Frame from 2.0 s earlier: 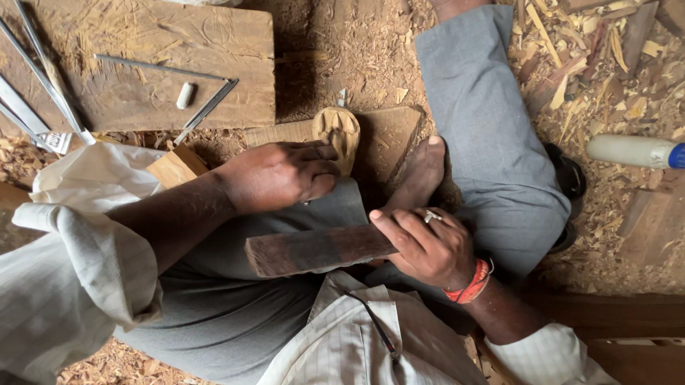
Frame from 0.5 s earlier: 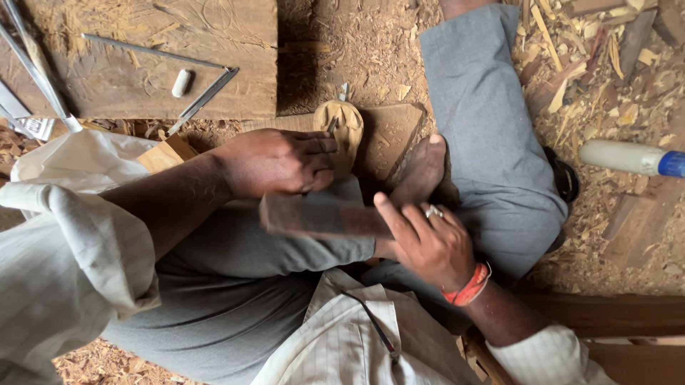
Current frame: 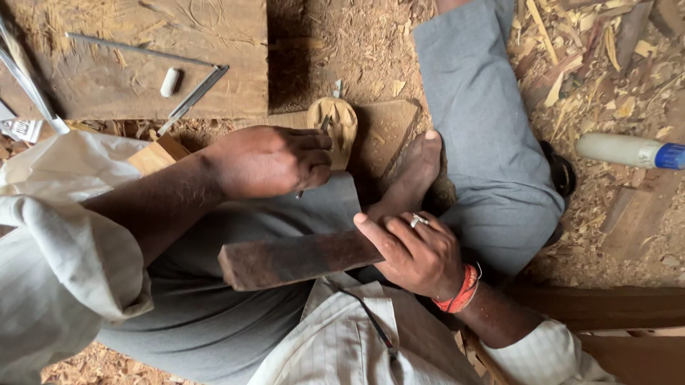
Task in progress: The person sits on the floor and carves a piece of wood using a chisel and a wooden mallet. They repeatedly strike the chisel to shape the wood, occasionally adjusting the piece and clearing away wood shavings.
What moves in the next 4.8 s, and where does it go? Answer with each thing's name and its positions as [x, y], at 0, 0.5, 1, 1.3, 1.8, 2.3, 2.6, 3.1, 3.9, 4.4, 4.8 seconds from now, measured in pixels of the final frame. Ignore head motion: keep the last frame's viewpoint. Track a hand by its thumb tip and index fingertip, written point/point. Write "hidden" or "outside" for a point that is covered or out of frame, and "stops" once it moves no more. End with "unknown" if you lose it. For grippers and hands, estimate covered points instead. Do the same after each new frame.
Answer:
dark wooden mallet stick: [308, 259] [321, 204] [334, 191] [414, 163] [411, 166] [412, 167] [413, 165] [411, 159] [403, 163] [412, 162] [417, 164]
thin dark metal chisel: [316, 150] [328, 125] [325, 117] [297, 61] [194, 107] [122, 71] outside outside outside outside outside
left hand: [295, 172]/[294, 162] [310, 173]/[312, 162] [310, 164]/[318, 166] [294, 63]/[298, 48] [192, 85]/[176, 61] [143, 68]/[163, 69] outside outside outside outside [125, 93]/[142, 93]
right hand: [373, 242]/[364, 210] [372, 235]/[372, 188] [368, 223]/[374, 185] [395, 203]/[409, 184] [403, 178]/[401, 177] [404, 175]/[401, 177] [407, 172]/[401, 174] [409, 167]/[402, 172] [398, 175]/[392, 177] [409, 173]/[401, 174] [414, 169]/[405, 171]

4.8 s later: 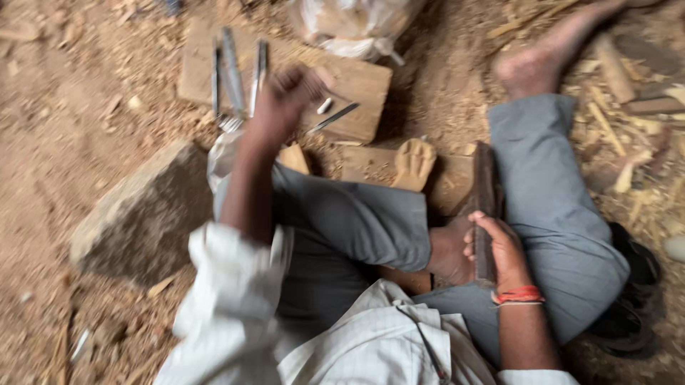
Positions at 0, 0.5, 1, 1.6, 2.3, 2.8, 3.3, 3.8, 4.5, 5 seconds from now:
dark wooden mallet stick: [484, 212] [484, 205] [484, 201] [480, 203] [473, 207] [469, 203] [464, 199] [466, 200] [478, 166] [471, 176]
wide flat steel chisel: [231, 70] [231, 70] [231, 70] [231, 70] [219, 68] [308, 91] [414, 112] hidden hidden hidden
left hand: [321, 82]/[326, 87] [445, 360]/[453, 347] [448, 371]/[453, 362] [324, 102]/[321, 105] [224, 84]/[211, 86] [303, 74]/[301, 75] [419, 122]/[419, 105] [429, 132]/[424, 131] [426, 133]/[420, 133] [405, 109]/[404, 118]
right hand: [480, 213]/[471, 218] [478, 211]/[470, 215] [476, 207]/[469, 212] [474, 212]/[467, 217] [466, 214]/[462, 219] [461, 209]/[454, 211] [458, 207]/[452, 211] [460, 207]/[453, 212] [458, 198]/[483, 178] [459, 207]/[489, 175]

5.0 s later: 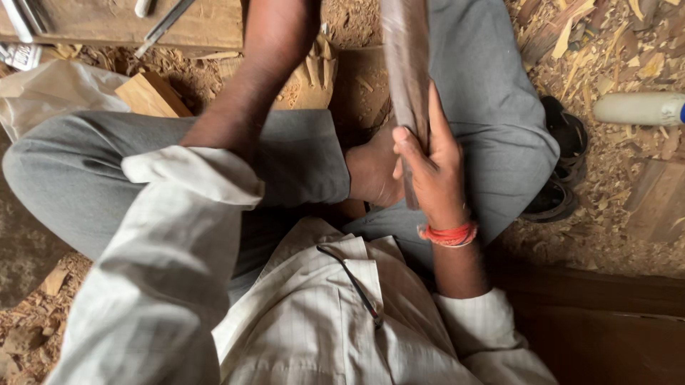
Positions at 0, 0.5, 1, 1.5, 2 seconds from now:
dark wooden mallet stick: [408, 86] [406, 107] [400, 100] [399, 98] [362, 66]
wide flat steel chisel: hidden hidden [248, 81] [266, 68] [314, 93]
left hand: outside/[312, 4] [300, 5]/[304, 6] [273, 84]/[267, 83] [290, 62]/[292, 67] [342, 153]/[332, 122]
right hand: [397, 131]/[429, 79] [395, 130]/[403, 98] [393, 125]/[398, 106] [395, 121]/[401, 103] [364, 100]/[345, 100]

